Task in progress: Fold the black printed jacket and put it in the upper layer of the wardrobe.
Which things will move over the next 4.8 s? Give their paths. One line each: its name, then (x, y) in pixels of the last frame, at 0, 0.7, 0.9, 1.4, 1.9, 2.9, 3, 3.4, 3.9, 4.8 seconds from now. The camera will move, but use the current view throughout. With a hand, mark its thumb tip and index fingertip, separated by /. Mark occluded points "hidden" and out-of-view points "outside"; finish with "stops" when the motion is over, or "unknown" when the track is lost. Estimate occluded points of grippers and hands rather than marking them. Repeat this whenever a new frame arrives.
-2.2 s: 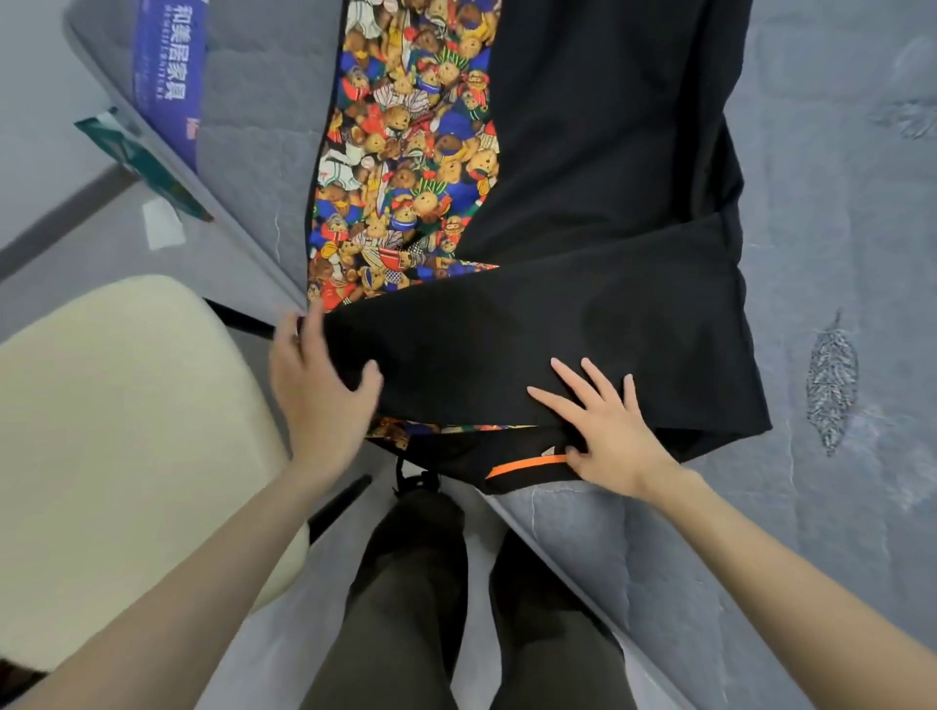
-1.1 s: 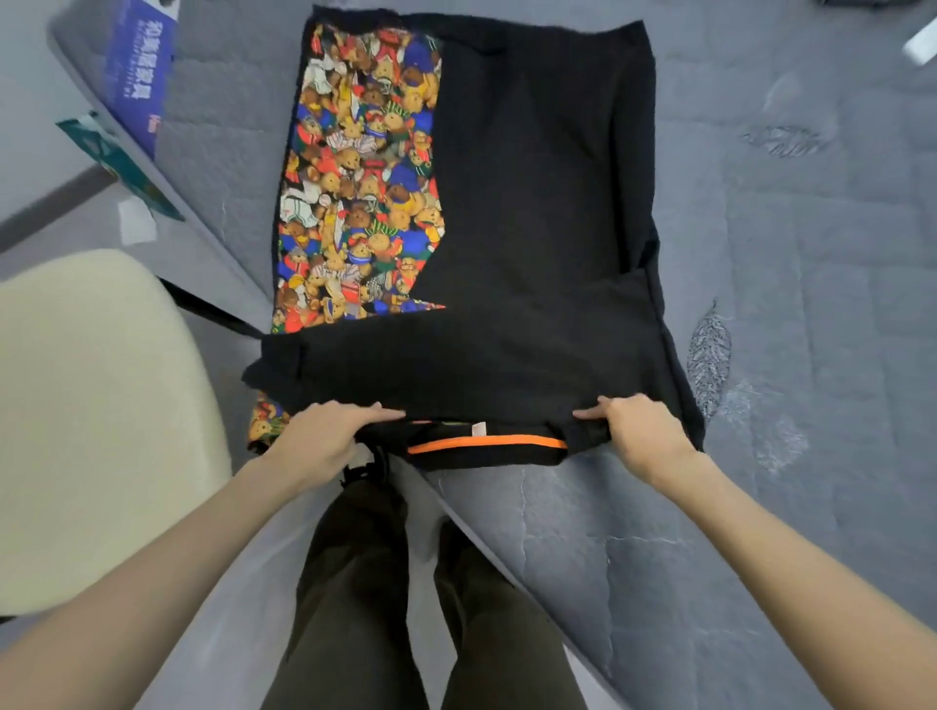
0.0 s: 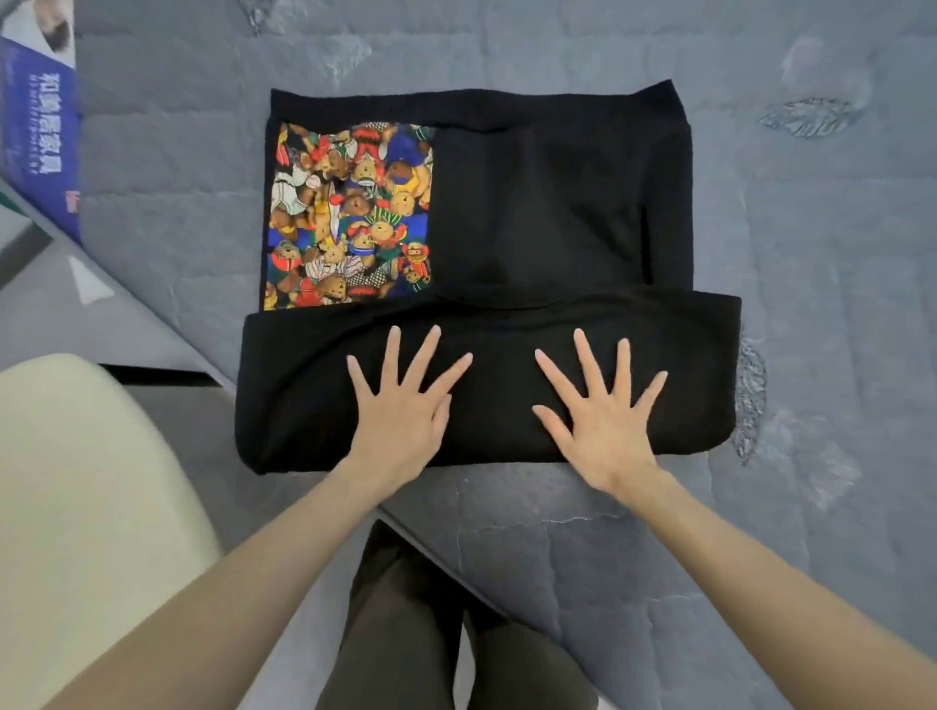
black printed jacket: (483, 285) (483, 285) (483, 287) (513, 401) (507, 349) (500, 320) (500, 322) (525, 352) (546, 389) (569, 387)
left hand: (447, 397)/(460, 347) (403, 478)/(439, 409) (389, 460)/(428, 386) (379, 517)/(412, 486) (352, 269)/(353, 250) (517, 270)/(494, 221) (523, 274)/(495, 227) (496, 279)/(454, 281) (528, 286)/(500, 303) (506, 371)/(522, 221)
right hand: (537, 407)/(545, 350) (570, 457)/(542, 386) (606, 436)/(541, 384) (659, 499)/(616, 492) (638, 257)/(616, 225) (630, 370)/(661, 384) (601, 371)/(624, 402) (623, 335)/(651, 327) (623, 329)/(614, 347) (648, 409)/(673, 285)

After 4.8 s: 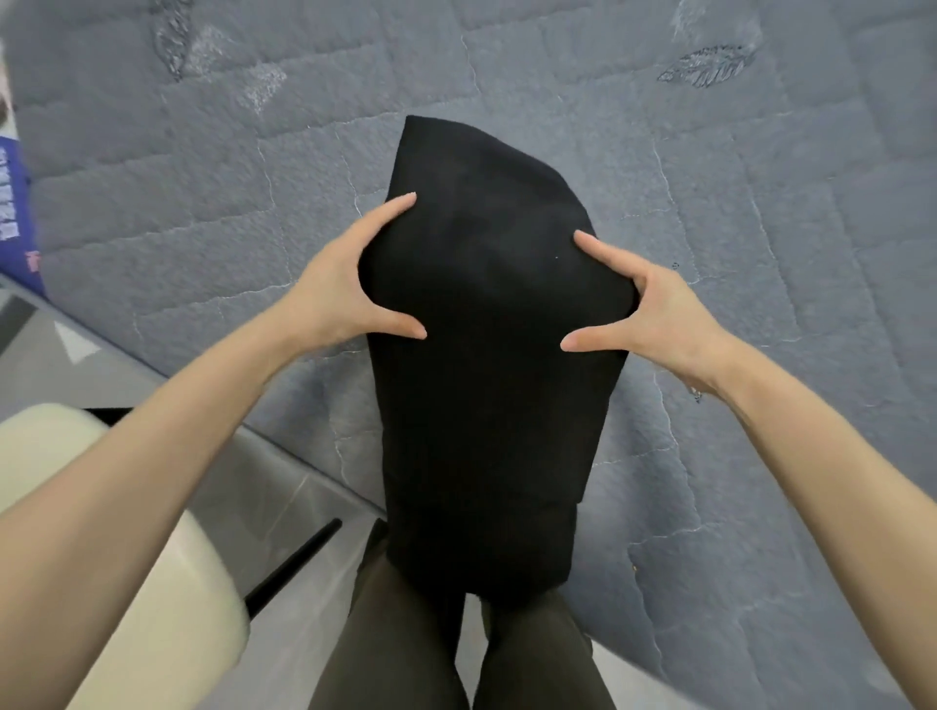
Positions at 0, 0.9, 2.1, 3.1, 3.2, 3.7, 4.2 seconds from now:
black printed jacket: (490, 344) (535, 356) (535, 317) (515, 361) (495, 394) outside hidden
left hand: (428, 339)/(419, 200) (460, 451)/(456, 397) (521, 281)/(514, 234) (468, 324)/(402, 271) (433, 367)/(356, 311) outside unknown
right hand: (564, 351)/(569, 235) (619, 442)/(658, 355) (557, 297)/(572, 256) (574, 330)/(622, 276) (555, 357)/(604, 291) outside unknown

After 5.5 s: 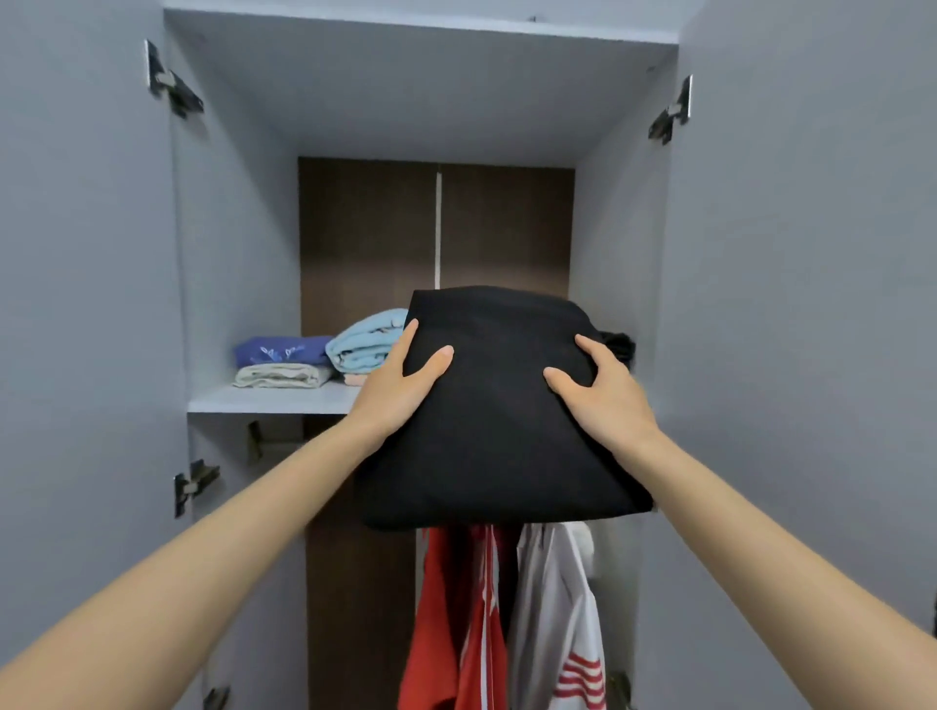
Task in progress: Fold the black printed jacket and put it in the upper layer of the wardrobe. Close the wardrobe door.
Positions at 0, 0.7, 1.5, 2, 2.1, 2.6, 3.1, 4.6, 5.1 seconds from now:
black printed jacket: (498, 410) (316, 270) (310, 336) (306, 329) (303, 325) (301, 321) (301, 321) (301, 321) hidden
plain white wardrobe door: (85, 351) (85, 351) (85, 351) (85, 351) (85, 351) (85, 351) (85, 351) outside (134, 496)
left hand: (450, 340)/(418, 313) (290, 211)/(272, 200) (312, 305)/(317, 295) (297, 303)/(299, 287) (293, 299)/(294, 282) (276, 296)/(279, 269) (239, 375)/(245, 333) outside (55, 698)/(73, 595)
right hand: (548, 362)/(576, 325) (351, 244)/(380, 228) (325, 305)/(334, 297) (331, 300)/(323, 291) (335, 297)/(324, 286) (352, 315)/(344, 299) (340, 380)/(331, 358) outside (74, 439)/(83, 386)

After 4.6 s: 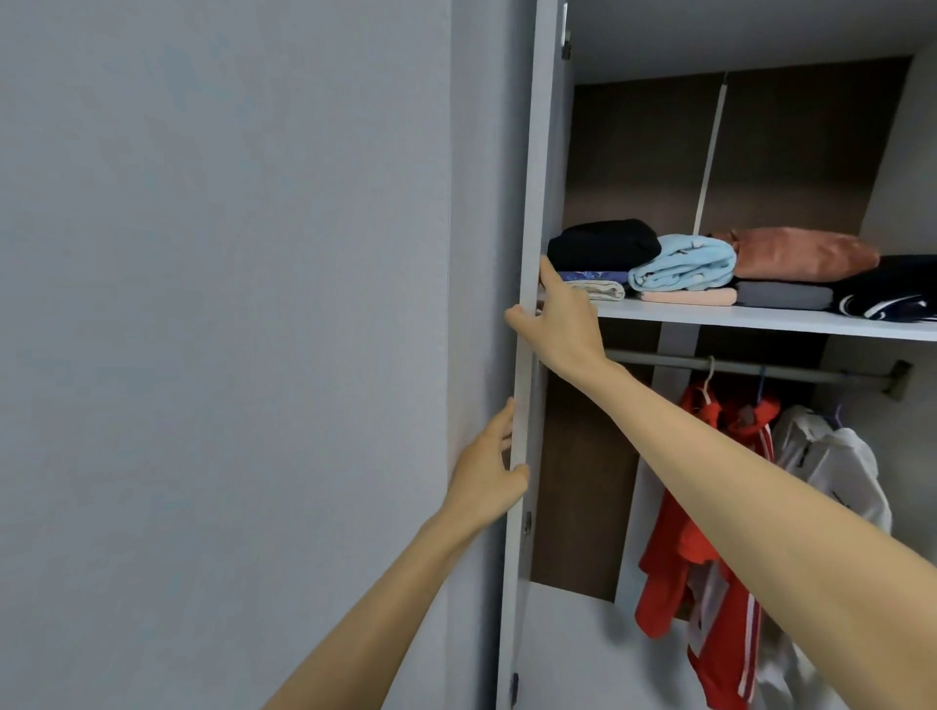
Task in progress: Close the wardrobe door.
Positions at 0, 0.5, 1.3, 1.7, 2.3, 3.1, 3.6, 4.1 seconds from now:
plain white wardrobe door: (527, 366) (591, 362) (600, 324) (594, 324) (605, 345) stops
left hand: (524, 466)/(510, 395) (624, 459)/(652, 402) (715, 409)/(710, 337) (705, 392)/(709, 333) (744, 376)/(740, 344) outside outside outside
right hand: (510, 305)/(526, 268) (659, 312)/(650, 280) (765, 297)/(758, 274) (758, 292)/(746, 278) (834, 326)/(820, 312) outside outside outside

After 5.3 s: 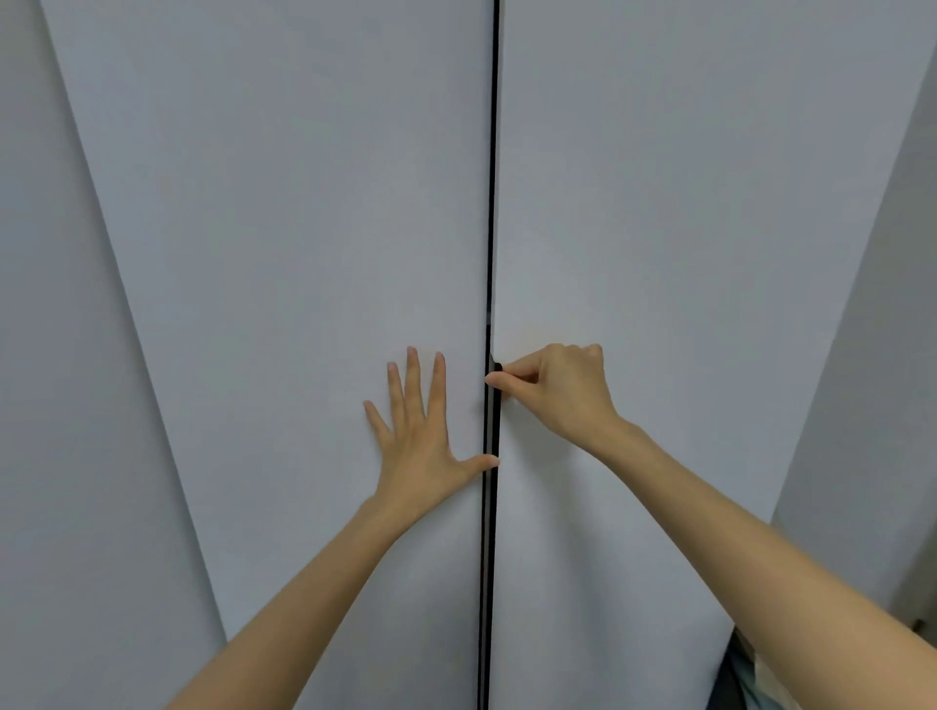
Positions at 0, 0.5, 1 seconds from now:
white wardrobe door with black handle: (666, 351) (653, 332) (660, 350)
left hand: (502, 457)/(436, 354) (492, 432)/(451, 350) (468, 432)/(447, 365)
right hand: (491, 367)/(514, 403) (483, 346)/(498, 370) (519, 389)/(514, 371)

